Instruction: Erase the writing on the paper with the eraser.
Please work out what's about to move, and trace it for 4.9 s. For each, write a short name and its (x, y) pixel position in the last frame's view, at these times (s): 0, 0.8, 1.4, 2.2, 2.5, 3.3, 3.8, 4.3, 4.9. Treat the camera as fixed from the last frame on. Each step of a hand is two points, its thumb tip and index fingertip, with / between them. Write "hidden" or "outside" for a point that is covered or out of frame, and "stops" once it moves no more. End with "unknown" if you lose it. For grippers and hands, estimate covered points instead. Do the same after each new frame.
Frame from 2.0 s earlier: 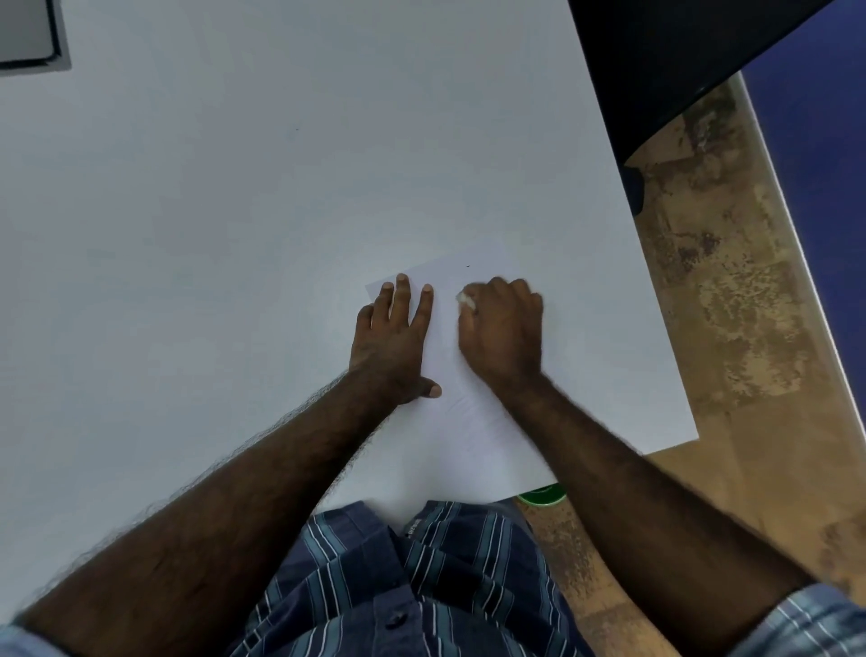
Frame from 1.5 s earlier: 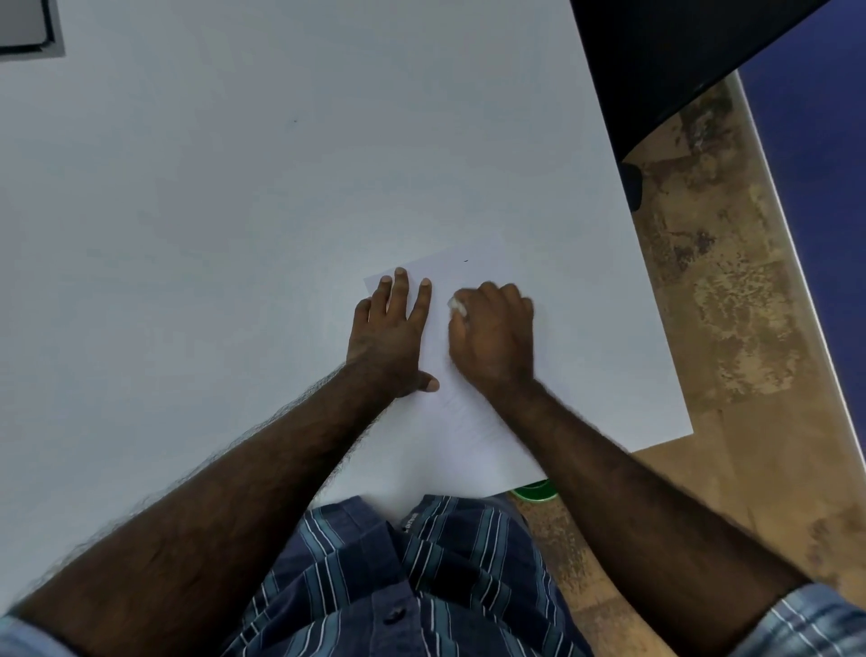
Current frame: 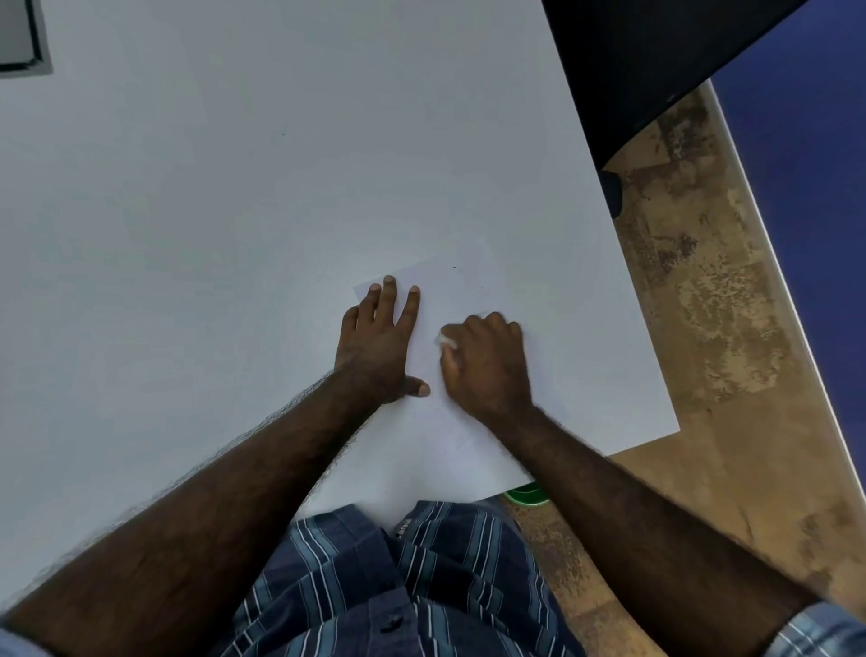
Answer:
small white eraser: (445, 341) (458, 327) (469, 324) (450, 323) (477, 290) (484, 270) (480, 268) (462, 280) (470, 298)
left hand: (433, 386)/(411, 280) (433, 388)/(412, 280) (432, 389)/(418, 281) (430, 387)/(428, 282) (429, 387)/(427, 282) (431, 388)/(427, 281) (432, 389)/(428, 281) (431, 390)/(424, 280) (435, 388)/(419, 279)
right hand: (454, 346)/(452, 341) (468, 334)/(466, 332) (478, 331)/(476, 326) (458, 325)/(456, 322) (487, 297)/(483, 298) (495, 278)/(490, 278) (489, 275)/(486, 278) (469, 283)/(467, 284) (476, 306)/(474, 305)

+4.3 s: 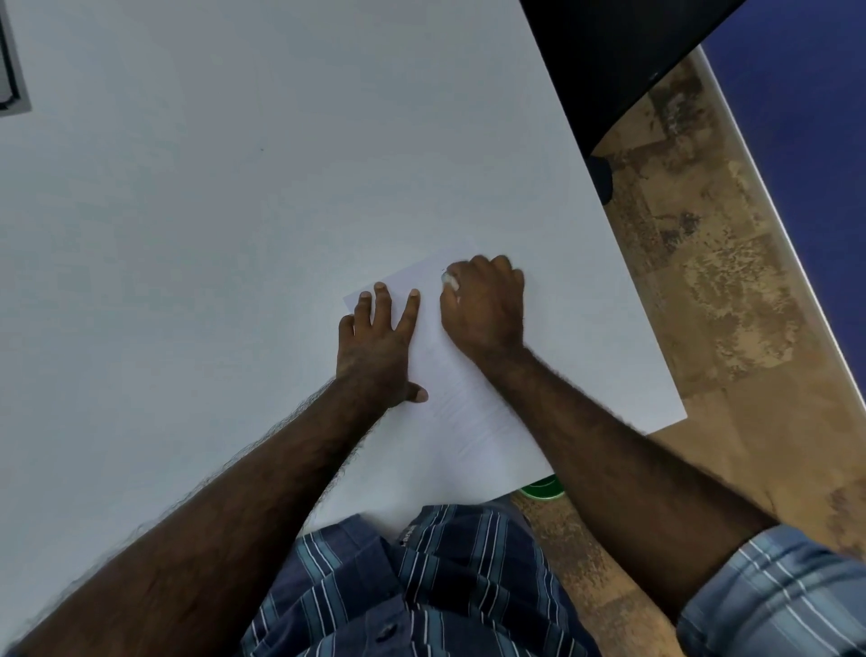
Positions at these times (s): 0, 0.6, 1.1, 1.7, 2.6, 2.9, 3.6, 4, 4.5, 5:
small white eraser: (451, 282) (460, 300) (450, 320) (463, 316) (451, 320) (409, 364) (459, 309) (456, 320) (443, 332) (447, 336)
left hand: (428, 395)/(412, 285) (432, 394)/(406, 285) (422, 405)/(384, 314) (424, 406)/(387, 305) stops
right hand: (458, 285)/(456, 286) (467, 308)/(465, 306) (456, 326)/(456, 324) (475, 326)/(470, 322) (463, 327)/(459, 326) (412, 366)/(412, 360) (470, 315)/(467, 314) (466, 328)/(463, 325) (454, 339)/(450, 335) (456, 344)/(450, 345)

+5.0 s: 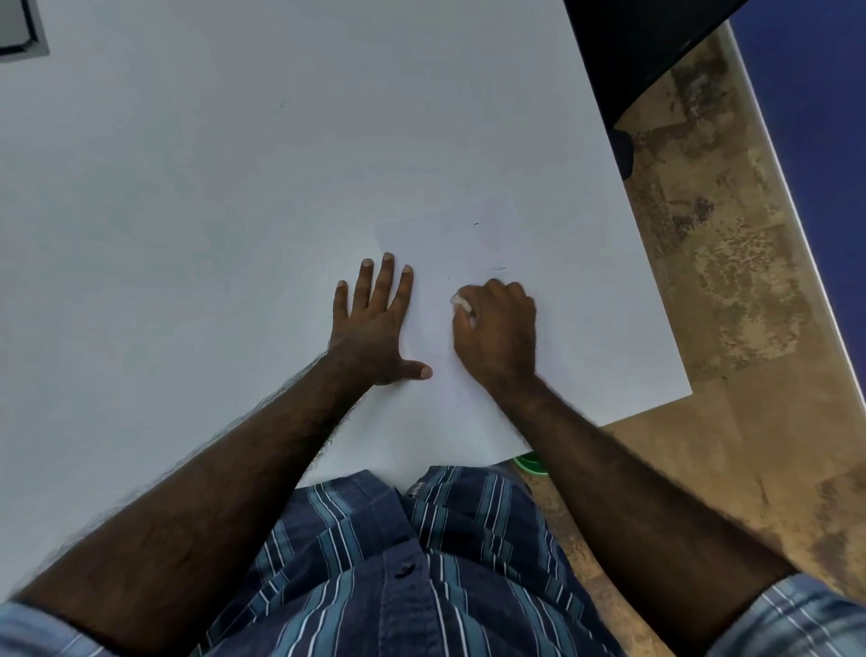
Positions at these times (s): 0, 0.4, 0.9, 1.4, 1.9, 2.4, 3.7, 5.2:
small white eraser: (461, 302) (490, 280) (474, 287) (466, 279) (456, 312) (471, 298) (465, 294) (467, 274)
left hand: (435, 371)/(403, 265) (435, 372)/(403, 265) (435, 371)/(403, 265) (435, 371)/(403, 264) (438, 388)/(409, 273) stops
right hand: (469, 310)/(464, 311) (500, 287)/(496, 288) (482, 296)/(479, 293) (476, 289)/(471, 286) (457, 317)/(461, 312) (482, 305)/(476, 306) (475, 300)/(472, 298) (479, 282)/(475, 281)

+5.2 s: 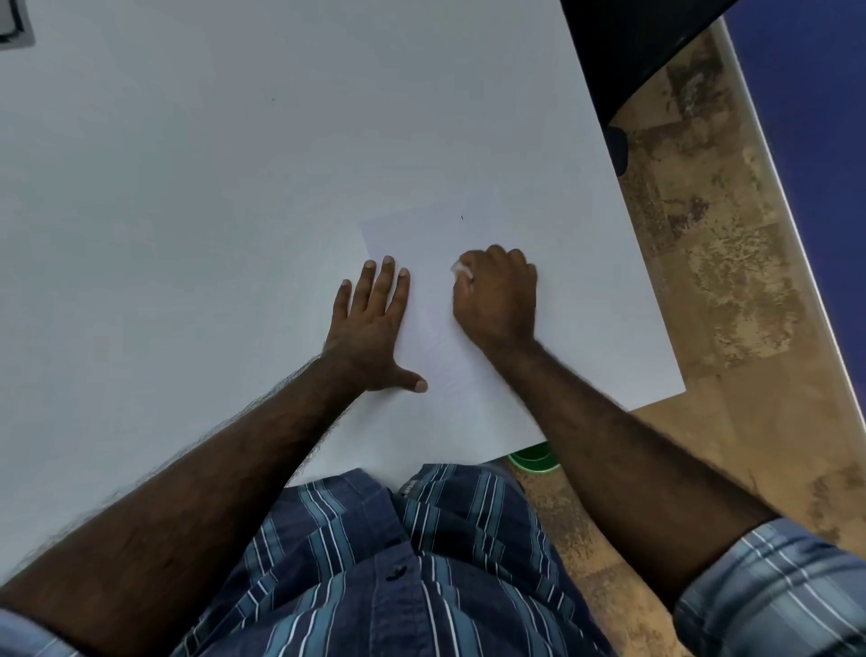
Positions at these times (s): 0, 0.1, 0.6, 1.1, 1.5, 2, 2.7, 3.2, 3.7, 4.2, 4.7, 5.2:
small white eraser: (461, 270) (456, 270) (436, 282) (476, 262) (455, 305) (488, 276) (444, 311) (468, 285) (474, 276) (492, 261) (489, 256) (490, 250)
left hand: (433, 385)/(401, 268) (433, 386)/(401, 268) (433, 385)/(401, 267) (432, 386)/(399, 267) (438, 353)/(415, 256) (437, 359)/(425, 244) (437, 358)/(429, 239) stops
right hand: (473, 278)/(469, 277) (467, 279)/(465, 278) (446, 284)/(443, 286) (478, 266)/(478, 270) (460, 309)/(457, 303) (499, 286)/(493, 286) (456, 315)/(451, 314) (478, 291)/(472, 288) (484, 281)/(480, 281) (501, 268)/(498, 270) (499, 263)/(496, 264) (500, 259)/(498, 261)

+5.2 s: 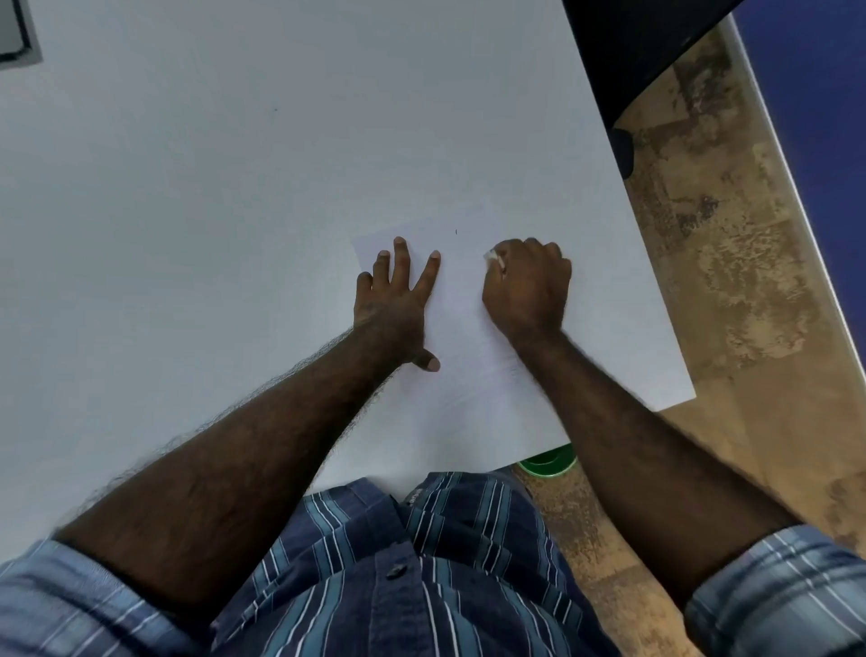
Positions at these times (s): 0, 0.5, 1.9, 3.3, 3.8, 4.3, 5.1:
small white eraser: (494, 257) (493, 246) (468, 251) (442, 281) (448, 276) (474, 247) (477, 306)
left hand: (442, 369)/(434, 245) (442, 369)/(434, 245) (442, 368)/(427, 244) (440, 366)/(424, 242) (442, 365)/(425, 242) (443, 366)/(426, 241) (448, 371)/(410, 261)
right hand: (504, 266)/(502, 268) (502, 254)/(501, 255) (476, 254)/(476, 258) (452, 281)/(451, 280) (458, 276)/(457, 274) (485, 250)/(482, 250) (481, 307)/(482, 311)

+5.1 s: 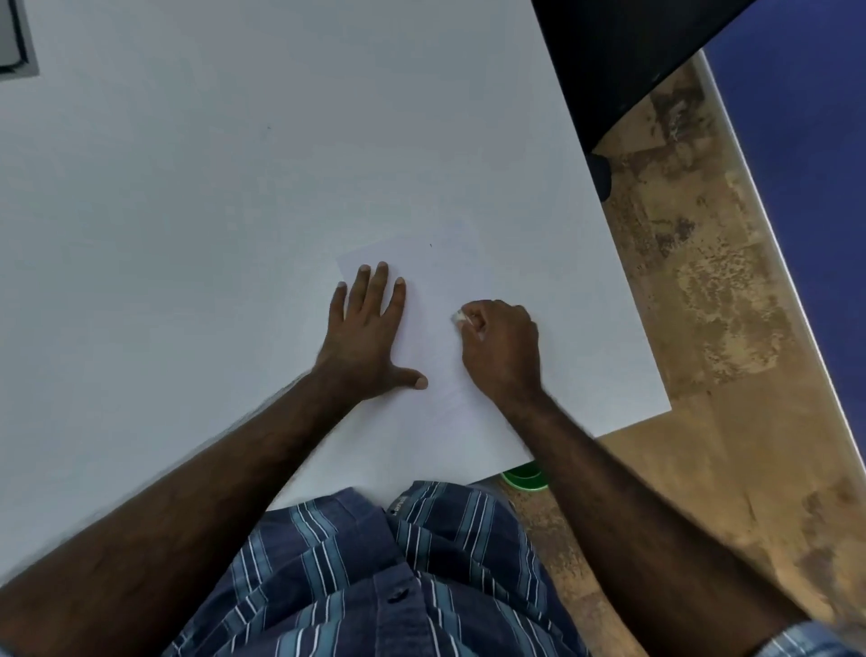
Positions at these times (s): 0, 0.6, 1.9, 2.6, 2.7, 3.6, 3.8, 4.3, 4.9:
small white eraser: (461, 318) (404, 376) (438, 333) (405, 390) (422, 369) (424, 352) (413, 370) (416, 388) (454, 332)
left hand: (432, 382)/(396, 274) (419, 406)/(375, 303) stops
right hand: (465, 320)/(465, 324) (409, 378)/(403, 373) (448, 339)/(446, 338) (410, 393)/(408, 388) (429, 369)/(424, 369) (433, 354)/(430, 351) (420, 371)/(417, 369) (421, 390)/(418, 382) (464, 337)/(460, 335)

